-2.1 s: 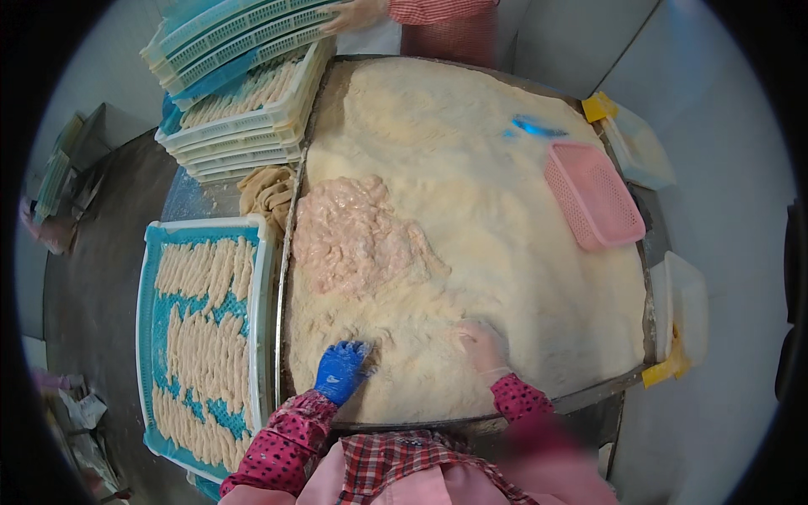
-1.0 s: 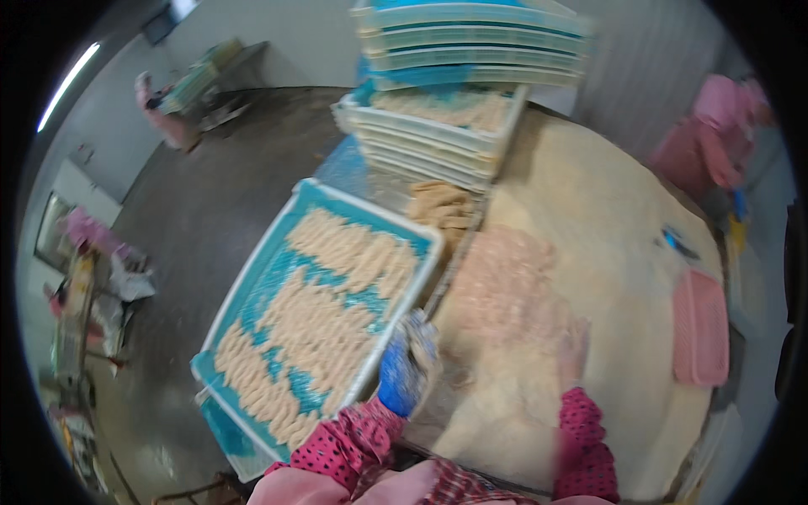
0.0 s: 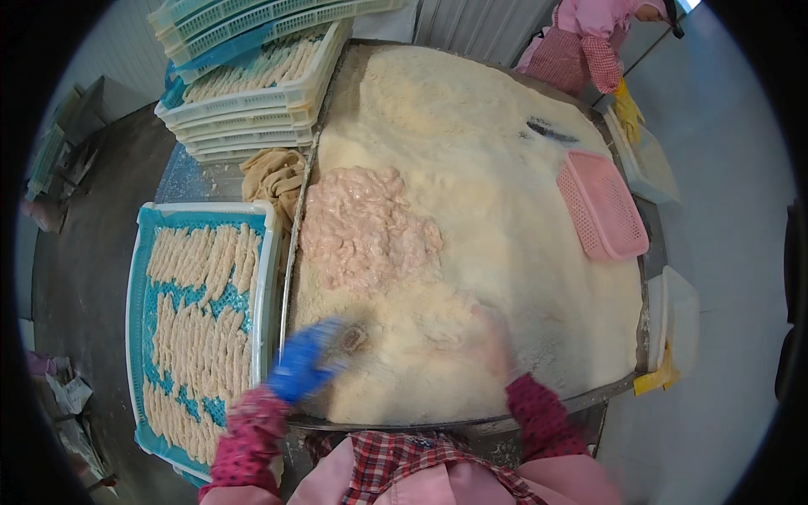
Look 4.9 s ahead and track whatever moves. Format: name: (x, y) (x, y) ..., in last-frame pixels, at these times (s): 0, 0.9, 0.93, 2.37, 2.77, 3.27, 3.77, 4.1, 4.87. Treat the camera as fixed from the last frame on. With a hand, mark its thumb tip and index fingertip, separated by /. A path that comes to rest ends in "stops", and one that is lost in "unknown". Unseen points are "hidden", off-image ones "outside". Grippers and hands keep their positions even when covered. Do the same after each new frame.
breaded chicken strips: hidden hidden hidden hidden (389, 344) (380, 348) (395, 344) (417, 358) (411, 337)
left hand: (342, 361)/(337, 321) (406, 340)/(421, 329) (395, 339)/(409, 326) (403, 375)/(406, 341) (386, 337)/(393, 329) (375, 333)/(387, 323) (382, 328)/(396, 312) (396, 333)/(400, 302) (355, 347)/(373, 302)
right hand: (453, 342)/(456, 317) (431, 340)/(433, 310) (425, 340)/(426, 312) (464, 328)/(464, 320) (458, 352)/(455, 340) (463, 326)/(462, 318) (453, 349)/(450, 335) (423, 365)/(427, 324) (406, 386)/(418, 314)

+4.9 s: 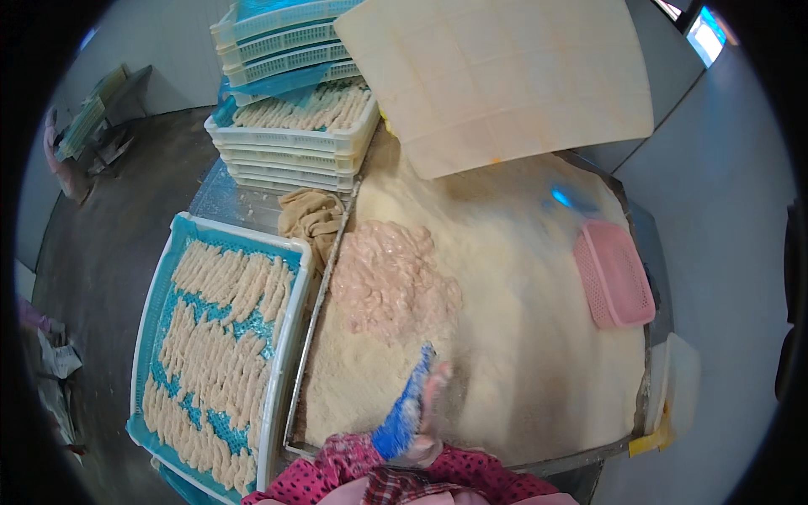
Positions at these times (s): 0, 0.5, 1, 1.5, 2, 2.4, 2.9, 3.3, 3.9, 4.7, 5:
breaded chicken strips: (427, 385) (158, 323) hidden hidden hidden hidden hidden hidden hidden hidden hidden
breaded chicken strips: hidden hidden hidden hidden hidden hidden hidden (400, 386) (410, 407) (172, 316) hidden
left hand: (373, 387)/(395, 349) (158, 304)/(153, 293) (159, 312)/(173, 295) (433, 426)/(441, 405) (362, 370)/(367, 354) (375, 389)/(380, 366) (368, 405)/(391, 404) (392, 381)/(397, 366) (398, 394)/(410, 368) (148, 316)/(164, 298) (151, 300)/(156, 299)
right hand: (417, 427)/(436, 365) (461, 289)/(457, 279) (477, 323)/(478, 314) (454, 376)/(453, 365) (470, 369)/(471, 359) (460, 381)/(457, 370) (455, 389)/(453, 385) (457, 391)/(452, 380) (402, 412)/(399, 380) (451, 286)/(453, 276) (473, 283)/(473, 277)

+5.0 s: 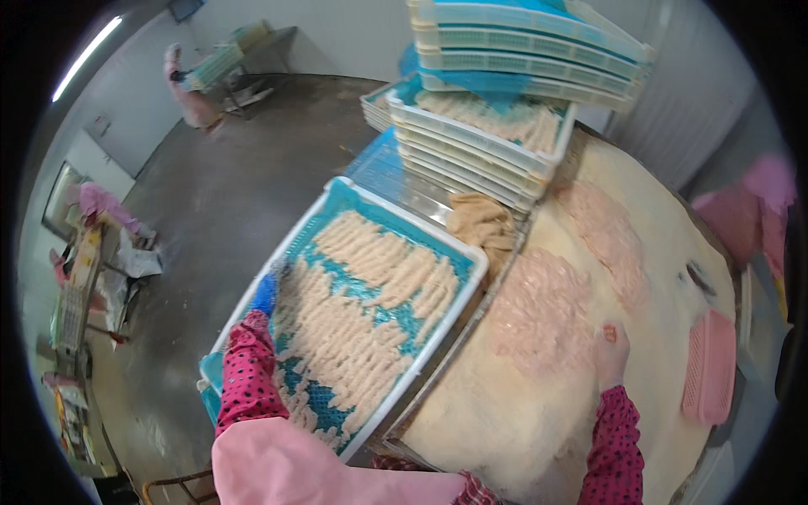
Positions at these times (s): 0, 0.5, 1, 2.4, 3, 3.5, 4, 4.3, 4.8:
breaded chicken strips: hidden hidden (493, 389) (490, 422) (407, 347) (330, 266) (304, 249) hidden hidden
left hand: (268, 260)/(273, 259) (468, 402)/(467, 368) (496, 397)/(505, 376) (482, 406)/(503, 402) (508, 416)/(515, 407) (308, 262)/(326, 246) (298, 243)/(299, 239) (264, 290)/(269, 279) (325, 328)/(327, 304)
right hand: (600, 336)/(603, 330) (544, 438)/(551, 425) (566, 426)/(574, 412) (505, 439)/(510, 421) (510, 426)/(520, 398) (586, 350)/(591, 340) (591, 352)/(594, 348) (604, 362)/(607, 360) (563, 436)/(568, 419)

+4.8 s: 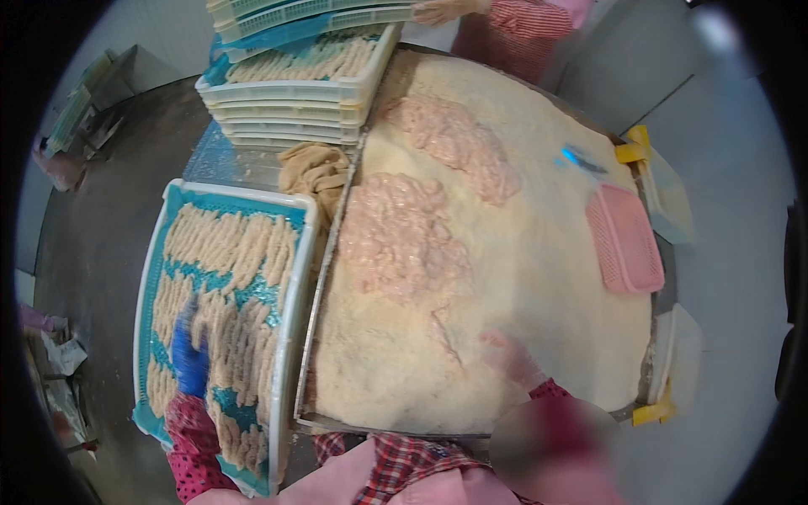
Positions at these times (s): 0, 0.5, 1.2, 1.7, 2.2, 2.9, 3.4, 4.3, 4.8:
white perforated plastic tray: (190, 472) (190, 472) (190, 472) (190, 472) (190, 472) (190, 472) (190, 472) (214, 426) (211, 431)
blue plastic liner sheet: hidden hidden hidden (179, 486) hidden hidden hidden (200, 428) (195, 432)
breaded chicken strips: (444, 335) (439, 340) (432, 347) (375, 340) hidden hidden hidden hidden hidden
left hand: (201, 326)/(193, 301) (439, 375)/(448, 347) (429, 342)/(434, 333) (340, 325)/(363, 308) (108, 323)/(111, 307) (165, 276)/(163, 281) (141, 442)/(131, 442) (266, 454)/(273, 459) (257, 458)/(256, 457)
right hand: (482, 355)/(481, 337) (494, 363)/(500, 345) (481, 344)/(483, 323) (446, 287)/(448, 264) (464, 282)/(460, 263) (470, 331)/(470, 313) (439, 350)/(445, 319) (309, 372)/(286, 334) (242, 369)/(227, 336)

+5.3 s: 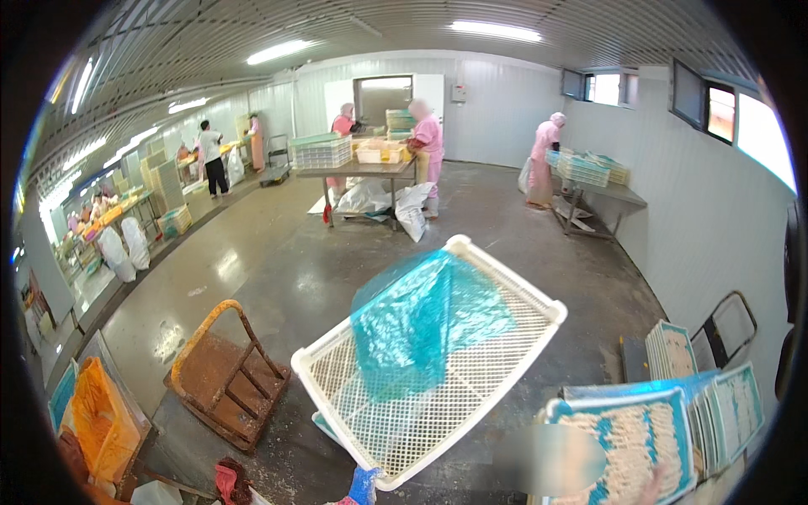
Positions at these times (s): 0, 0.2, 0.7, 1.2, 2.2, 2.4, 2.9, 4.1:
white perforated plastic tray: (427, 360) (539, 404) (603, 466) (600, 452) (607, 445) stops
blue plastic liner sheet: (419, 318) (542, 336) (630, 413) (620, 426) (701, 399) (736, 402) (724, 312) (629, 450)
left hand: (376, 471)/(374, 461) outside/(418, 498) outside/(442, 490) (480, 491)/(468, 467) (679, 336)/(692, 305) (695, 314)/(707, 301) (642, 205)/(644, 202) outside
right hand: (624, 469)/(634, 453) (612, 481)/(623, 463) (604, 504)/(625, 504) (654, 475)/(682, 471) (724, 378)/(720, 371) (763, 373)/(763, 370) (788, 246)/(788, 237) (685, 473)/(681, 472)

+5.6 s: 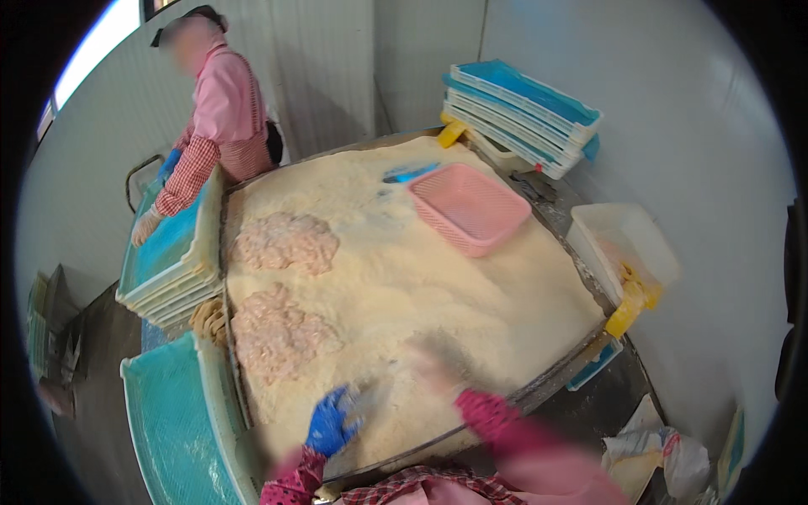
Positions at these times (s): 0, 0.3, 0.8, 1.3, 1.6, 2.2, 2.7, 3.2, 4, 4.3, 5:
yellow rubber glove: (646, 288) (646, 288) (646, 288) (646, 288) (646, 288) (646, 288) (648, 285) (651, 279) (664, 300) (665, 349) (672, 330)
yellow rubber glove: (625, 313) (625, 313) (625, 313) (625, 313) (625, 313) (625, 313) (625, 313) (625, 313) (625, 313) (611, 313) (643, 274)
left hand: (362, 421)/(362, 396) (422, 432)/(430, 413) (498, 396)/(505, 381) (403, 393)/(402, 377) (405, 346)/(400, 331) (560, 355)/(564, 328) (648, 340)/(655, 320) (662, 283)/(661, 278) (645, 339)/(648, 334) (604, 367)/(604, 349) (648, 250)/(642, 246)
right hand: (419, 362)/(417, 347) (548, 303)/(558, 292) (446, 274)/(454, 257) (448, 327)/(440, 306) (458, 324)/(466, 306) (640, 328)/(644, 329) (655, 303)/(659, 299) (662, 288)/(659, 281) (659, 265)/(656, 262) (653, 328)/(658, 313) (662, 304)/(662, 302)

